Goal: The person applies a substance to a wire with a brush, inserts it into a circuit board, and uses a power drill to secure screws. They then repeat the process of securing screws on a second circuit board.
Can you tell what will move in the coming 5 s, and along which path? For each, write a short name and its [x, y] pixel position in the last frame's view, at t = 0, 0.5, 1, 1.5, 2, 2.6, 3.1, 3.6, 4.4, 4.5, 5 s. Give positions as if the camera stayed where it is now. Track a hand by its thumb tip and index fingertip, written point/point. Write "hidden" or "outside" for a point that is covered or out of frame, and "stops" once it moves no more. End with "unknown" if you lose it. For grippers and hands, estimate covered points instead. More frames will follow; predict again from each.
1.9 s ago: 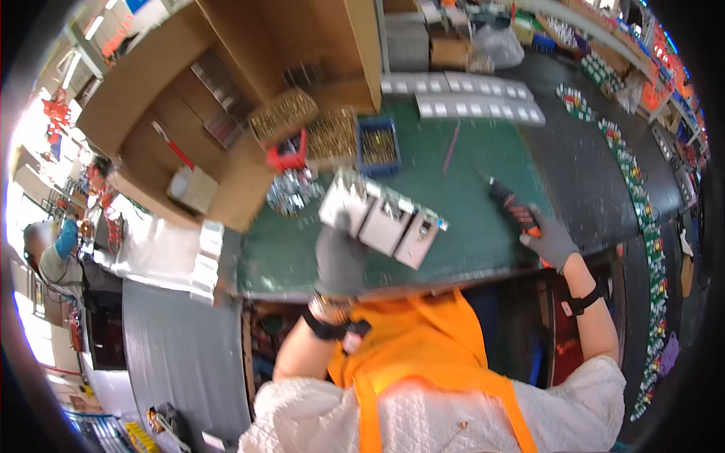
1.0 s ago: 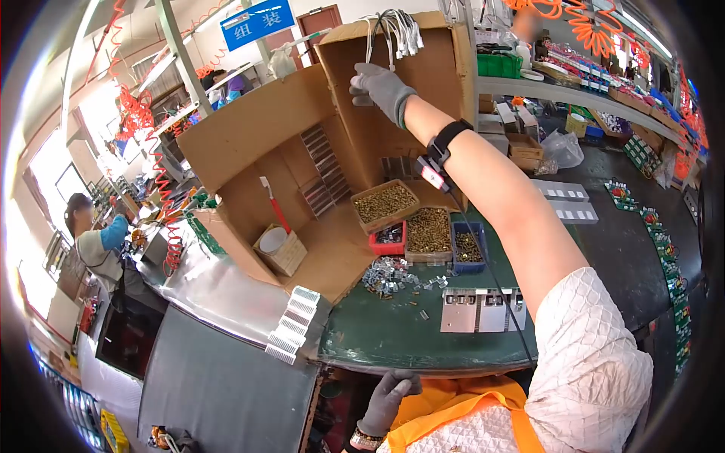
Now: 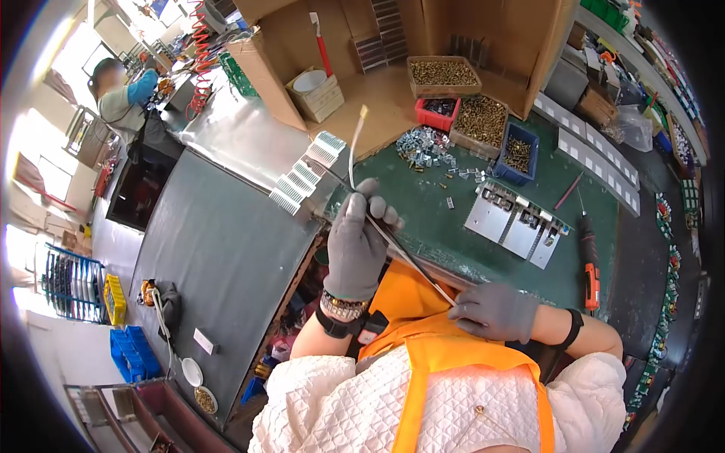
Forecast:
red-handled brush: [322, 46] [322, 46] [322, 46] [322, 46] [322, 46] [322, 46] [322, 46] [322, 46] [322, 44] [323, 44] [415, 48]
black wire with yellow tip: [391, 241] [545, 220] [512, 235] [498, 239] hidden hidden [482, 322] [442, 280] [381, 282] [382, 284] [383, 292]
white wire with yellow tip: [374, 224] [488, 257] [496, 239] [493, 240] hidden hidden [497, 320] [460, 273] [395, 263] [393, 264] [393, 271]
left hand: [352, 198]/[372, 183] [492, 256]/[500, 260] [499, 242]/[503, 257] [493, 242]/[501, 256] [495, 252]/[492, 248] [502, 262]/[496, 268] [492, 275]/[477, 284] [452, 224]/[454, 225] [379, 202]/[384, 204] stops
right hand: [460, 326]/[456, 317] [545, 246]/[528, 230] [517, 236]/[497, 228] [511, 234]/[507, 228] [498, 245]/[503, 238] [497, 258]/[504, 255] [521, 251]/[518, 253] [463, 210]/[472, 221] [318, 59]/[318, 50] [311, 62]/[310, 55] [368, 47]/[368, 49]

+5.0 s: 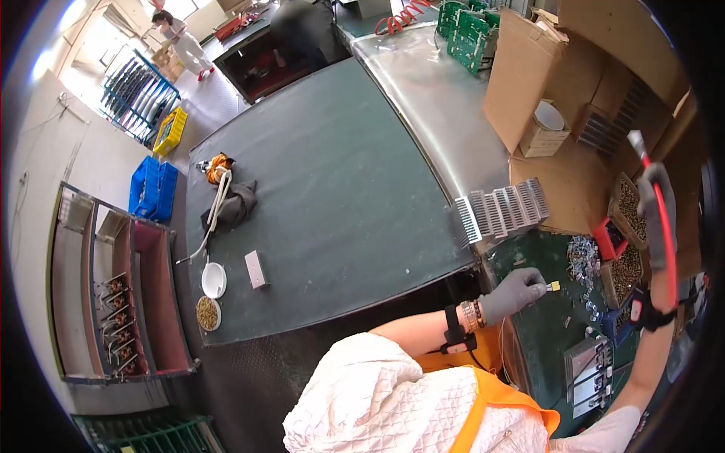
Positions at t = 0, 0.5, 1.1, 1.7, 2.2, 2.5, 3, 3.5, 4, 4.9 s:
orange and black power drill: [574, 442] [574, 442] [574, 442] [574, 442] [574, 442] [574, 442] [574, 442] hidden hidden [593, 424]
red-handled brush: [660, 215] [655, 295] [660, 331] [664, 323] [664, 322] [666, 314] [666, 301] [641, 171] [595, 105] [595, 112]
black wire with yellow tip: [481, 360] [496, 371] [539, 365] [542, 365] [540, 362] [541, 361] [540, 358] [496, 368] [498, 355] [591, 312]
white wire with yellow tip: [503, 351] [508, 370] [539, 363] [545, 369] [545, 366] [546, 368] [543, 368] [520, 352] [519, 342] [594, 301]
left hand: [543, 288]/[540, 291] [562, 306]/[558, 306] [576, 321]/[572, 321] [578, 321]/[574, 322] [576, 313]/[572, 316] [578, 315]/[572, 310] [576, 306]/[571, 305] [557, 282]/[553, 283] [555, 284]/[552, 284] [636, 272]/[630, 278]
right hand: [642, 179]/[637, 175] [671, 282]/[649, 277] [648, 309]/[633, 322] [649, 302]/[633, 321] [650, 302]/[635, 318] [651, 292]/[634, 314] [646, 280]/[630, 295] [640, 170]/[634, 154] [590, 107]/[581, 99] [582, 438]/[594, 430]

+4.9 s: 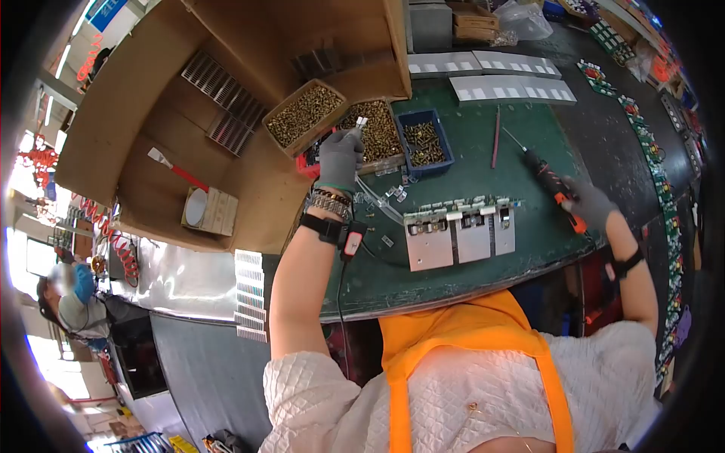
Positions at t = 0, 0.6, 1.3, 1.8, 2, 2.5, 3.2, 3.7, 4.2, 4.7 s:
orange and black power drill: [555, 189] [550, 200] [656, 228] [629, 228] [602, 253] [595, 255] [590, 243] [580, 214] [573, 208] [593, 187]
white wire with yellow tip: [376, 198] [380, 184] stops
small brass screw: hidden hidden hidden hidden [448, 293] [434, 298] hidden hidden [428, 280] hidden
left hand: [356, 132]/[363, 140] [309, 121]/[305, 118] [365, 179]/[364, 176] [412, 269]/[411, 258] [450, 297]/[449, 282] [448, 303]/[440, 296] [444, 297]/[441, 290] [452, 313]/[438, 298] [445, 282]/[429, 271] [311, 163]/[316, 153]
right hand: [567, 205]/[566, 180] [555, 202]/[548, 199] [681, 237]/[678, 194] [678, 282]/[683, 204] [649, 323]/[673, 232] [636, 327]/[652, 241] [624, 299]/[615, 187] [622, 233]/[580, 146] [605, 228]/[569, 144] [631, 187]/[605, 125]

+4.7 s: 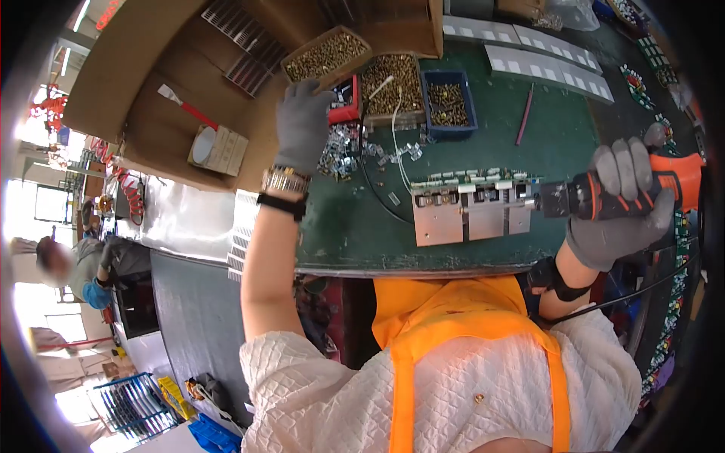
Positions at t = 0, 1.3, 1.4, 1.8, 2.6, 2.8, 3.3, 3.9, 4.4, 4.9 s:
orange and black power drill: [621, 191] [656, 253] [661, 257] [630, 293] [585, 370] [592, 347] [631, 239] [617, 260] [553, 307] [526, 320]
black wire with yellow tip: [365, 176] [365, 176] [365, 176] [365, 176] [365, 176] [365, 176] [365, 176] [376, 222] [393, 225] [403, 228]
small brass screw: hidden [504, 256] [510, 252] [472, 280] [438, 273] [436, 263] [468, 194] [454, 234] [415, 256] [389, 259]
small metal clip: hidden hidden hidden [430, 229] [427, 243] [426, 237] [434, 236] [450, 235] [411, 256] [386, 259]
left hand: [325, 108]/[331, 98] [337, 86]/[339, 76] [334, 70]/[332, 61] [420, 231]/[423, 224] [415, 246]/[409, 236] [416, 241]/[409, 230] [373, 95]/[374, 90] [371, 113]/[370, 105] [399, 222]/[396, 219] [406, 223]/[403, 220]
right hand: [665, 200]/[648, 123] [684, 261]/[684, 182] [687, 272]/[690, 189] [654, 331]/[685, 237] [562, 423]/[626, 369] [573, 406]/[643, 338] [665, 283]/[690, 176] [633, 317]/[667, 195] [555, 345]/[611, 209] [518, 355]/[573, 231]

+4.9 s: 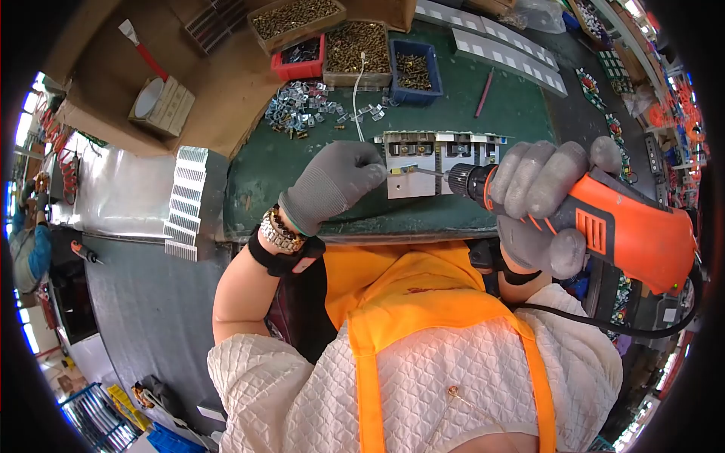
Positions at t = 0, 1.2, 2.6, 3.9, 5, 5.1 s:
orange and black power drill: [578, 212] [511, 264] [566, 147] [612, 195] [656, 228] [657, 229]
black wire with yellow tip: [379, 176] [351, 224] [380, 241] stops
small brass screw: [412, 169] [347, 194] hidden hidden hidden hidden
small metal clip: [408, 170] [345, 195] hidden hidden hidden hidden
left hand: [380, 173]/[373, 172] [396, 172]/[375, 170] [378, 118]/[364, 142] [311, 25]/[309, 23] [289, 16]/[288, 15] [286, 14]/[285, 13]
right hand: [576, 251]/[602, 125] [479, 314]/[521, 154] [565, 143]/[551, 110] [594, 207]/[595, 167] [663, 250]/[674, 181] [664, 254]/[677, 184]

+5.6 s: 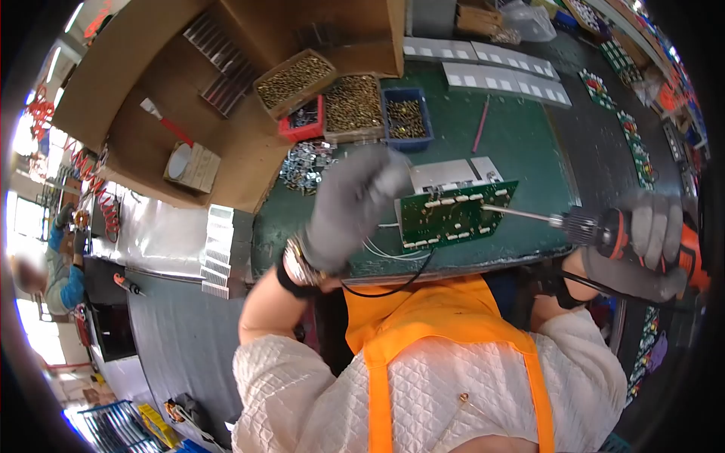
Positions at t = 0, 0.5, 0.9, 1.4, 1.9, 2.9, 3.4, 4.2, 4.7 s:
orange and black power drill: [634, 240] [596, 240] [584, 226] [591, 197] [590, 191] [602, 200] [592, 183] [581, 149] [516, 93]
white wire with yellow tip: [377, 250] [377, 250] [377, 250] [377, 250] [377, 250] [377, 250] [377, 250] [367, 228] [391, 222]
small brass screw: hidden [424, 226] [426, 237] [432, 214] [440, 210] [450, 215] [445, 223] [450, 184] [446, 156]
small metal clip: hidden hidden hidden hidden hidden [423, 221] [424, 229] [445, 184] [443, 156]
left hand: [404, 176]/[397, 171] [425, 233]/[422, 227] [425, 244]/[420, 236] [308, 115]/[311, 108] [308, 115]/[307, 115] [400, 237]/[417, 224] [407, 239]/[421, 230] [351, 173]/[349, 169] [400, 181]/[399, 178]
right hand: [662, 289]/[666, 253] [629, 298]/[659, 211] [630, 276]/[636, 173] [635, 220]/[621, 135] [625, 208]/[610, 128] [645, 232]/[634, 136] [643, 190]/[619, 125] [627, 143]/[599, 88] [563, 55]/[523, 44]

